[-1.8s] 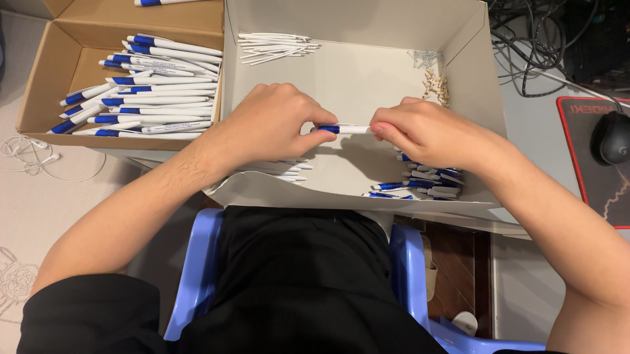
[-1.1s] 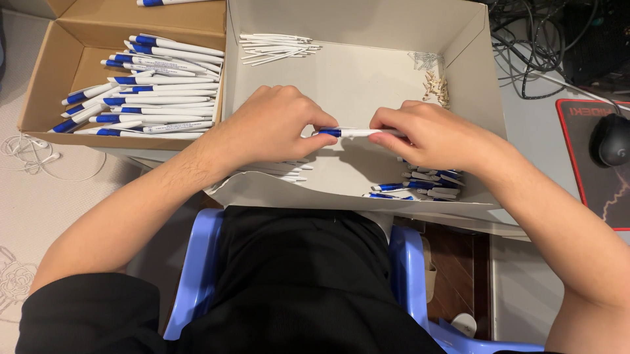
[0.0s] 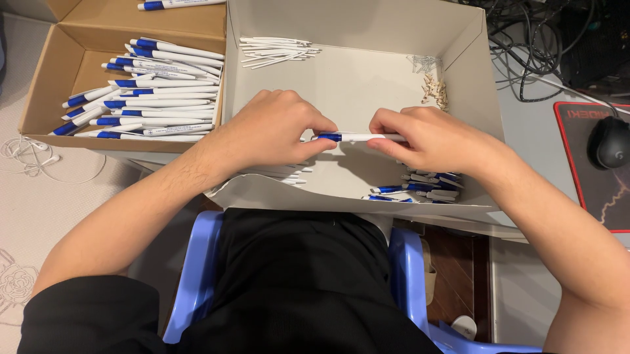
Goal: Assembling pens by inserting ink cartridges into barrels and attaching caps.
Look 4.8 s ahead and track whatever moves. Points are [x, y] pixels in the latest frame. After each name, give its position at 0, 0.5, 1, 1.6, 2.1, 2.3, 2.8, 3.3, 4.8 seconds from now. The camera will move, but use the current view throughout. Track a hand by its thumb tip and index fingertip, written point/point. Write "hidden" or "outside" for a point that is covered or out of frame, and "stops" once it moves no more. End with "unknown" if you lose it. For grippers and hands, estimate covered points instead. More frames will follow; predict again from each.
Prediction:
white pen barrel: [374, 137] [376, 140] [376, 140] [378, 138] [379, 140] [364, 141] [369, 141] [373, 135] [388, 113]
left hand: [326, 143]/[335, 140] [327, 144]/[335, 144] [328, 145]/[330, 148] [327, 144]/[332, 145] [327, 144]/[333, 145] [329, 145]/[332, 146] [329, 146]/[333, 147] [326, 138]/[332, 134] [338, 134]/[340, 127]
right hand: [374, 139]/[384, 144] [374, 143]/[381, 143] [375, 142]/[382, 146] [374, 143]/[381, 143] [373, 146]/[378, 144] [374, 139]/[378, 148] [375, 142]/[377, 147] [379, 141]/[369, 140] [361, 126]/[355, 134]

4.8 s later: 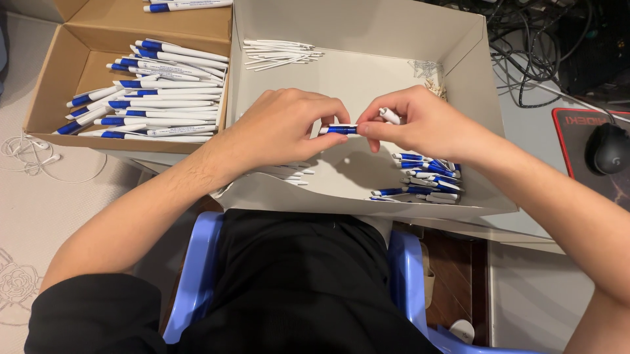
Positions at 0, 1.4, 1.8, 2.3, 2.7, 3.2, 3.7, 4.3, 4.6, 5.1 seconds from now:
white pen barrel: [391, 117] [434, 91] [438, 91] [433, 93] [438, 101] [406, 107] [388, 122] [408, 108] [422, 103] [440, 80]
thin white ink cartridge: hidden hidden hidden hidden hidden hidden hidden [370, 117] [364, 116] [346, 97]
left hand: [340, 137]/[343, 129] [321, 125]/[339, 130] [335, 137]/[340, 122] [392, 147]/[393, 151] [424, 178]/[423, 168] [395, 123]/[389, 113] [377, 133]/[380, 138] [347, 135]/[343, 145] [325, 134]/[320, 145] [304, 113]/[299, 131]
right hand: [363, 129]/[358, 137] [413, 95]/[438, 96] [425, 91]/[441, 96] [415, 100]/[439, 101] [440, 100]/[427, 93] [414, 115]/[402, 102] [401, 116]/[386, 113] [416, 105]/[406, 103] [429, 105]/[417, 98] [440, 89]/[430, 82]

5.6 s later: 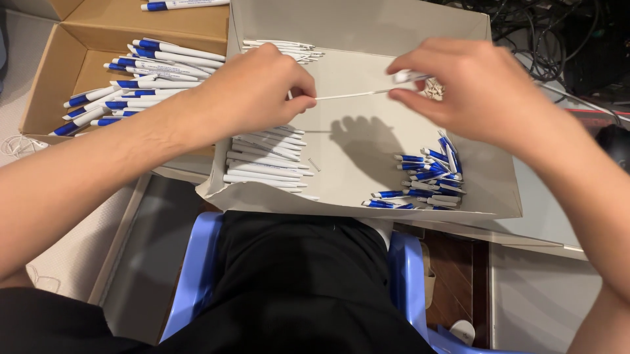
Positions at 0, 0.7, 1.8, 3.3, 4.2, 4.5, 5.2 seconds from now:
white pen barrel: [413, 77] [353, 96] [319, 158] [341, 80] hidden hidden hidden
thin white ink cartridge: [352, 95] [334, 97] hidden hidden hidden hidden hidden
left hand: [306, 99]/[305, 109] [323, 88]/[321, 96] [270, 30]/[276, 41] [327, 96]/[316, 73] [233, 118]/[239, 127] [262, 152]/[269, 132] [162, 42]/[161, 49]
right hand: [396, 96]/[392, 75] [354, 101]/[355, 101] [318, 169]/[321, 158] [362, 90]/[348, 79] [378, 138]/[380, 125] [381, 138]/[383, 126] [394, 137]/[393, 131]

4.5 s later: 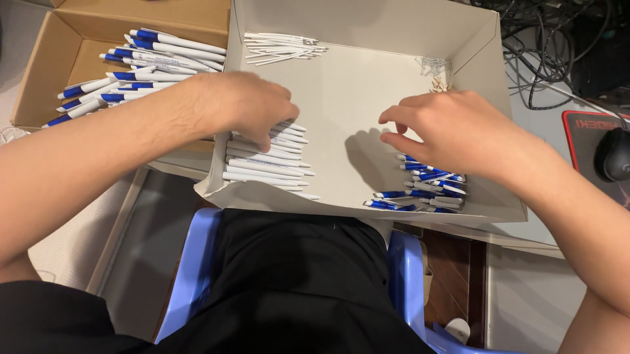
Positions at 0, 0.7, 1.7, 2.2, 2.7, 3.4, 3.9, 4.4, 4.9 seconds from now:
white pen barrel: hidden hidden [177, 82] [185, 84] [171, 36] [361, 140] [361, 145] [367, 133] [365, 129]
blue pen cap with white clip: hidden hidden [142, 84] hidden hidden hidden [318, 146] [325, 129] [328, 130]
left hand: [264, 149]/[272, 127] [163, 32]/[161, 40] [153, 91]/[155, 89] [151, 84]/[160, 77] [115, 27]/[84, 52] [342, 144]/[343, 145] [328, 163]/[337, 149] [336, 139]/[323, 137] [326, 133]/[315, 140]
right hand: [387, 137]/[389, 125] [401, 135]/[399, 129] [397, 140]/[398, 148] [398, 140]/[398, 148] [398, 138]/[396, 142] [383, 145]/[372, 134] [385, 142]/[385, 153] [382, 142]/[380, 139] [396, 129]/[398, 142]

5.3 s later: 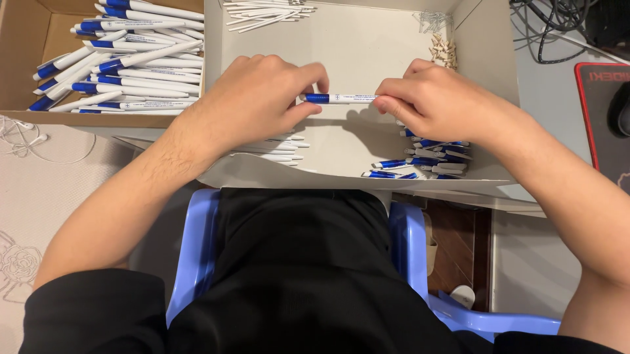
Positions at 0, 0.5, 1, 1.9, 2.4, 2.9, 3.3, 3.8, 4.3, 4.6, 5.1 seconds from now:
white pen barrel: [358, 98] [358, 100] [362, 100] [369, 103] [371, 103] [370, 100] [372, 103] [373, 103] [370, 106] [373, 105] [375, 108]
blue pen cap with white clip: [317, 98] [319, 98] [321, 97] [321, 101] [324, 102] [324, 101] [325, 102] [325, 103] stops
left hand: [316, 105]/[315, 93] [317, 101]/[309, 109] [319, 101]/[303, 111] [317, 105]/[305, 114] [319, 106]/[316, 110] stops
right hand: [380, 104]/[388, 113] [380, 100]/[387, 112] [379, 105]/[383, 104] [379, 113]/[389, 105] [383, 111]/[387, 103] [379, 112]/[382, 101] [379, 114]/[387, 102] [379, 117]/[379, 99] [379, 112]/[372, 106] [380, 115]/[381, 107] [380, 119]/[386, 108]

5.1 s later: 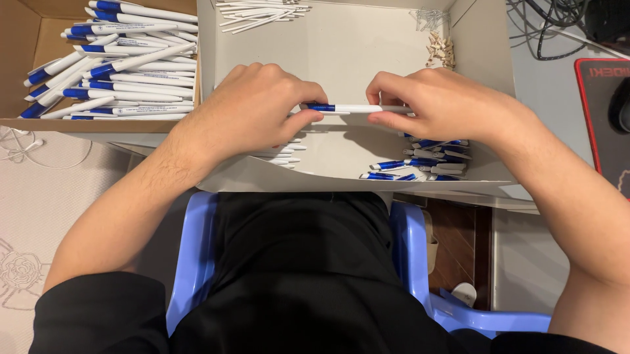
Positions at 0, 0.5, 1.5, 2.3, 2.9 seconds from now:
blue pen cap with white clip: [323, 108] [324, 108] [329, 87] stops
left hand: [316, 112]/[316, 111] [316, 112]/[318, 110] [337, 123]/[322, 102] [323, 106]/[313, 100] [329, 118]/[319, 103]
right hand: [377, 119]/[383, 108] [373, 124]/[367, 103] [380, 118]/[374, 109] stops

